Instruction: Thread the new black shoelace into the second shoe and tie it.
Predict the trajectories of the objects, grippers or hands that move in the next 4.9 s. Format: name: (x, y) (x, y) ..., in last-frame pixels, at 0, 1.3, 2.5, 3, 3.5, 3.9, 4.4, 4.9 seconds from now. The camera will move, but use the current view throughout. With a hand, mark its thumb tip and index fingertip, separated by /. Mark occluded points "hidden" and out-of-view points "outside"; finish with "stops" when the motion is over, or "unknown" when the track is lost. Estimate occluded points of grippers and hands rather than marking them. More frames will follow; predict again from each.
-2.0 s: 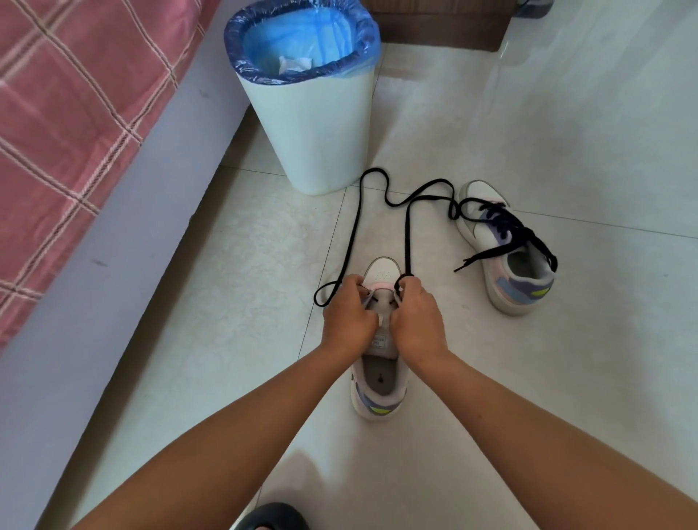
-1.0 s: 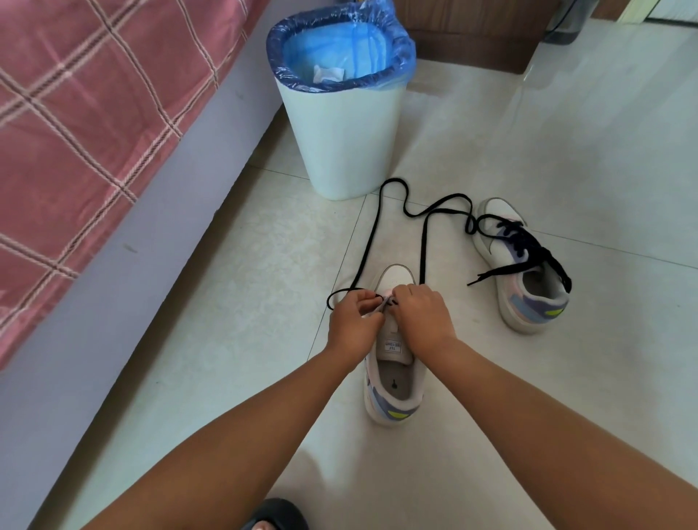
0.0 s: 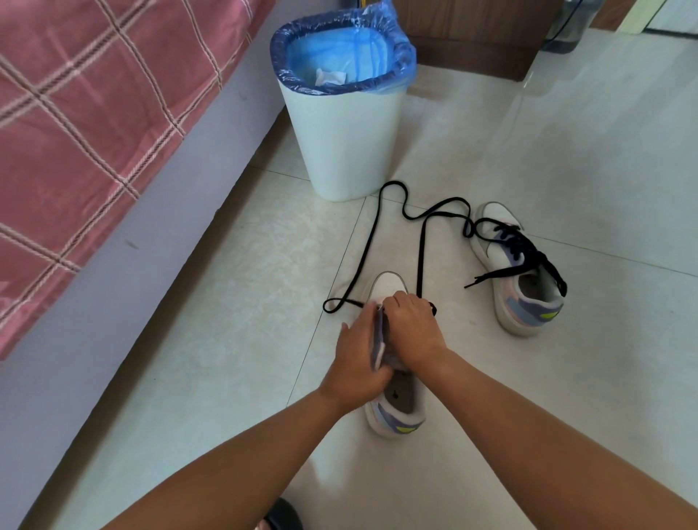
white sneaker with purple and pink trim: (393, 358) (405, 366) (397, 362) (400, 356) (403, 350) (397, 345) (397, 345) (385, 355)
long black shoelace: (425, 213) (447, 214) (441, 220) (471, 215) (464, 287) (419, 325) (411, 323) (423, 342)
left hand: (391, 357)/(374, 301) (426, 356)/(432, 332) (440, 363)/(398, 307) unknown
right hand: (393, 354)/(388, 331) (426, 319)/(425, 324) (411, 322)/(406, 324) (459, 367)/(429, 373) (474, 434)/(450, 439) (444, 330)/(421, 358) (400, 332)/(398, 348) (421, 387)/(430, 426)

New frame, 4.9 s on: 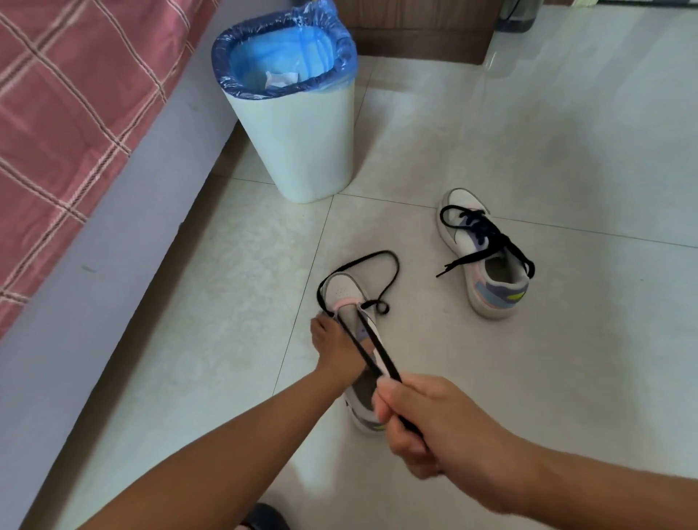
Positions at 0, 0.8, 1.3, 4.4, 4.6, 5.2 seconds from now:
white sneaker with purple and pink trim: (359, 352) (359, 351) (359, 351) hidden (380, 341) (384, 340)
long black shoelace: (374, 339) (369, 342) (364, 335) (391, 388) (391, 384) (402, 390)
left hand: (368, 338)/(330, 319) (347, 261)/(344, 252) (335, 290)/(335, 263) unknown
right hand: (376, 383)/(382, 423) (381, 415)/(399, 457) (390, 426)/(402, 464) (370, 325)/(360, 343) (378, 322)/(368, 336) (385, 322)/(373, 336)

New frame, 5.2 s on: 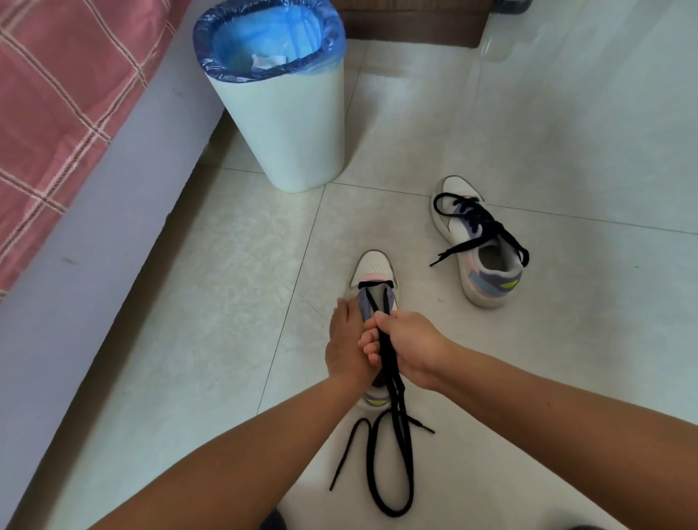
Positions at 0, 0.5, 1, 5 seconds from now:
long black shoelace: (393, 380) (399, 380) (400, 386) (399, 427)
left hand: (377, 327)/(354, 292) (377, 271)/(375, 264) (388, 269)/(388, 269) unknown
right hand: (376, 312)/(363, 326) (376, 312)/(367, 330) (377, 312)/(367, 331) (382, 364)/(373, 379)

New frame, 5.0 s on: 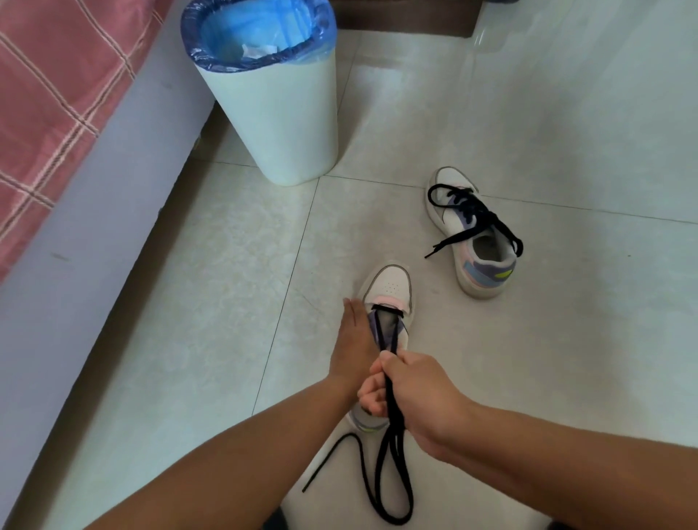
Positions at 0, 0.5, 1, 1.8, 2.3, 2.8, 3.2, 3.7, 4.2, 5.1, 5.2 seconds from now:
long black shoelace: (395, 417) (387, 410) (411, 392) (433, 418) (373, 434) (339, 313) (311, 344) (309, 323) (360, 287) (338, 310) (344, 309)
right hand: (378, 356)/(368, 371) (370, 333)/(361, 348) (399, 338)/(383, 348) (416, 372)/(399, 399) (410, 319)/(398, 319) (366, 313)/(367, 308) (253, 308)/(263, 320) (256, 302)/(265, 313) (392, 195)/(396, 204) (365, 305)/(365, 307) (369, 319)/(364, 320)

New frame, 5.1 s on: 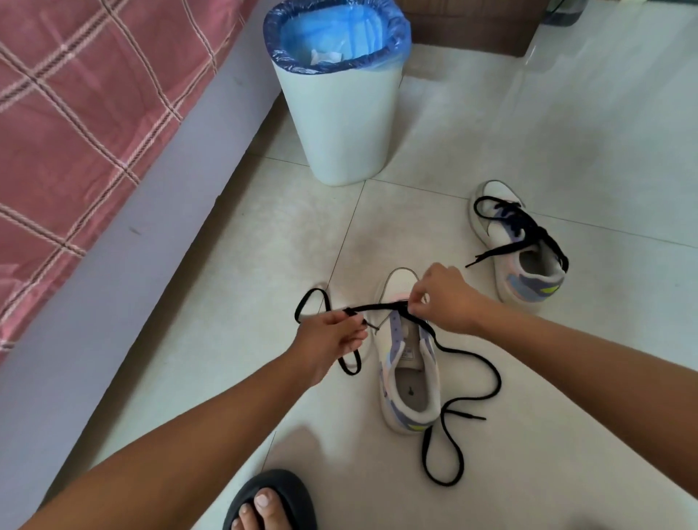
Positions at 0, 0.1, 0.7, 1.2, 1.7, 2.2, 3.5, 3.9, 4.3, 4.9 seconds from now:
white sneaker with purple and pink trim: (407, 352) (407, 351) (406, 353) (405, 353) (406, 354) (404, 355) (387, 319) (392, 325) (389, 336) (386, 319)
long black shoelace: (382, 307) (387, 306) (393, 306) (393, 306) (393, 308) (377, 311) (424, 357) (431, 364) (392, 317) (398, 333)
left hand: (363, 321)/(364, 324) (373, 319)/(373, 321) (382, 308)/(380, 304) (382, 309)/(380, 308) (388, 313)/(385, 315) (397, 371)/(371, 334) (330, 279)/(336, 298) (351, 268)/(354, 269) (358, 316)/(354, 314) (380, 339)/(375, 346)
right hand: (408, 305)/(406, 307) (411, 318)/(405, 319) (401, 314)/(399, 313) (400, 314)/(397, 313) (399, 315)/(394, 313) (397, 330)/(398, 305) (398, 299)/(396, 287) (401, 302)/(403, 306) (397, 311)/(401, 314) (423, 371)/(417, 359)

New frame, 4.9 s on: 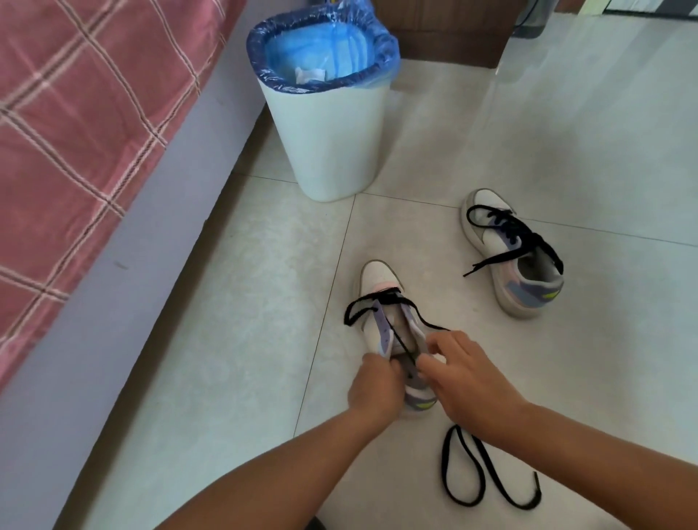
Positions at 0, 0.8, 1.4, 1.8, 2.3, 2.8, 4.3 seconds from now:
white sneaker with purple and pink trim: (393, 338) (405, 341) (405, 341) (405, 341) (405, 341) (405, 341) (383, 323)
long black shoelace: (408, 352) (430, 364) (442, 355) (443, 353) (445, 360) (446, 354) (466, 404)
left hand: (388, 359)/(382, 365) (371, 306)/(370, 309) (357, 287)/(360, 269) (338, 282)/(345, 275) (365, 284)/(367, 293) (342, 281)/(341, 281) (370, 332)/(360, 342)
right hand: (437, 389)/(431, 377) (445, 387)/(448, 390) (463, 372)/(478, 382) (463, 368)/(475, 377) (459, 374)/(474, 377) (467, 364)/(482, 370) (519, 454)/(545, 468)

